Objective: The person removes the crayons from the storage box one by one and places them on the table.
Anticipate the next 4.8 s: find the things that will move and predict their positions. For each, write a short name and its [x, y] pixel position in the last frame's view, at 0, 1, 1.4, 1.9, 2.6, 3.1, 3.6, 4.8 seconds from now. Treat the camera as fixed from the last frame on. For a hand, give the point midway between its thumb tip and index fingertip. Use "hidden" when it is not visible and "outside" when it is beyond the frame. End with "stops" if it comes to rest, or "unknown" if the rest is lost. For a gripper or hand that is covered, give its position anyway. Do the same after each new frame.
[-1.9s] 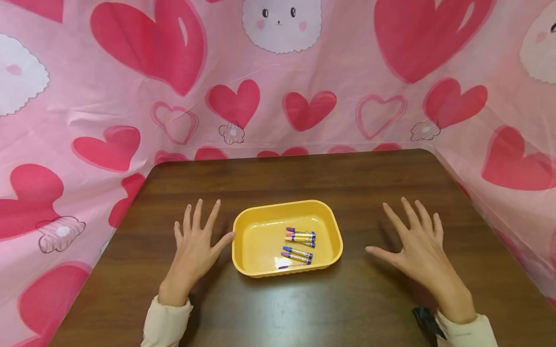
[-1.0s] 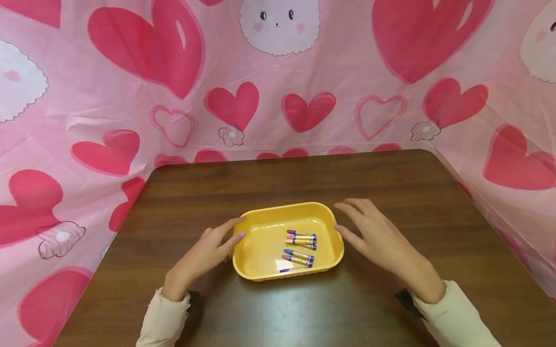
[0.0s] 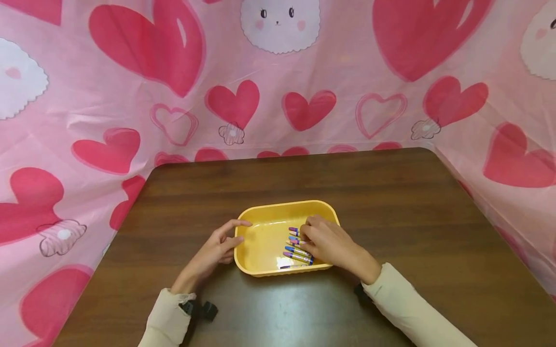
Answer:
pink crayon: [301, 239] [304, 238] [305, 230] [337, 224] [360, 244] stops
right hand: [304, 247] [307, 242] [304, 234] [334, 227] [360, 245] stops

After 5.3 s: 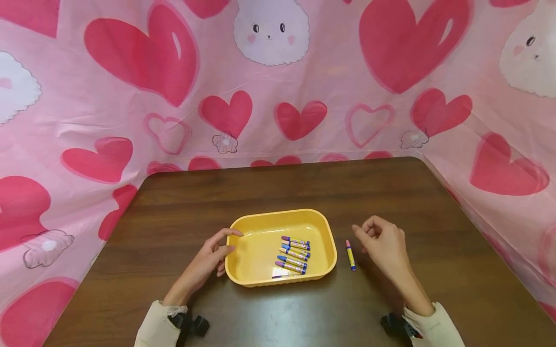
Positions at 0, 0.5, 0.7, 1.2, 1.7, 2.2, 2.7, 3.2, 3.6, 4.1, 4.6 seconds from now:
cream crayon: [295, 254] hidden hidden hidden [296, 252] [307, 228] [332, 232] [348, 239] [355, 244] [360, 248] [361, 251]
right hand: [357, 235] [290, 253] [293, 264] [292, 264] [292, 257] [304, 232] [329, 232] [347, 239] [353, 244] [358, 247] [359, 250]

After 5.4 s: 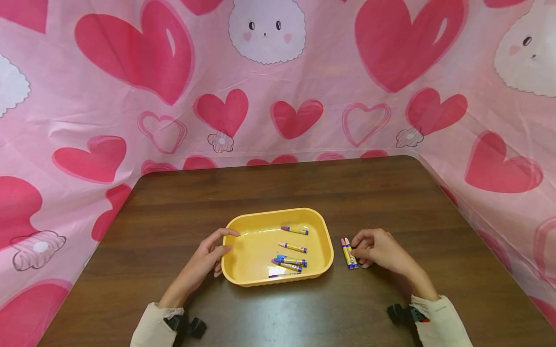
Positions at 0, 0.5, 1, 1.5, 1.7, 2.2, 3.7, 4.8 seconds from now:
right hand: [352, 253] [353, 252] [353, 253] [353, 251] [352, 251] [351, 251] [349, 250] [296, 233]

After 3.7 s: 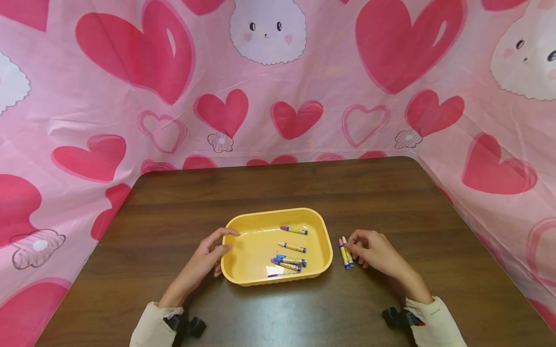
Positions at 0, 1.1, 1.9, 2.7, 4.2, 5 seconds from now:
purple crayon: [294, 229] [293, 231] [321, 224] [353, 250] stops
right hand: [348, 250] [295, 232] [322, 227] [356, 249] [351, 244] [309, 233]

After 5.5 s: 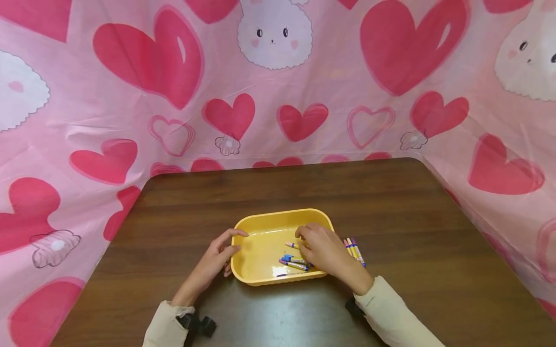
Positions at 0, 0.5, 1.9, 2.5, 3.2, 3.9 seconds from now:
pale pink crayon: [297, 247] [301, 248] [300, 246] [311, 243] [350, 230] [363, 242]
right hand: [300, 244] [307, 253] [303, 251] [310, 249] [351, 234] [364, 246]

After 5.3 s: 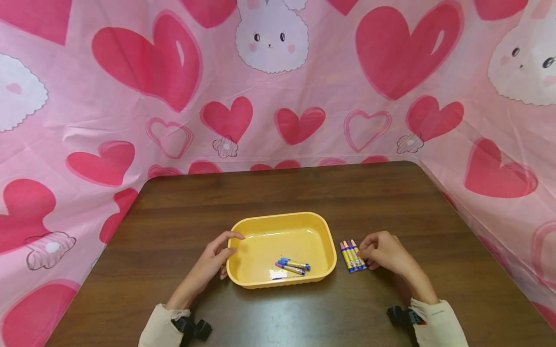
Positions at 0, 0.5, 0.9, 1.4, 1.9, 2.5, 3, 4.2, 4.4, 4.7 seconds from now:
blue crayon: [295, 264] [295, 264] [295, 264] [295, 264] [291, 262] [292, 263] [292, 263] [294, 264] [296, 257] [292, 251]
right hand: [360, 257] [361, 254] [339, 240] [295, 256] [297, 259] [296, 258] [297, 258] [294, 269] [295, 263] [290, 256]

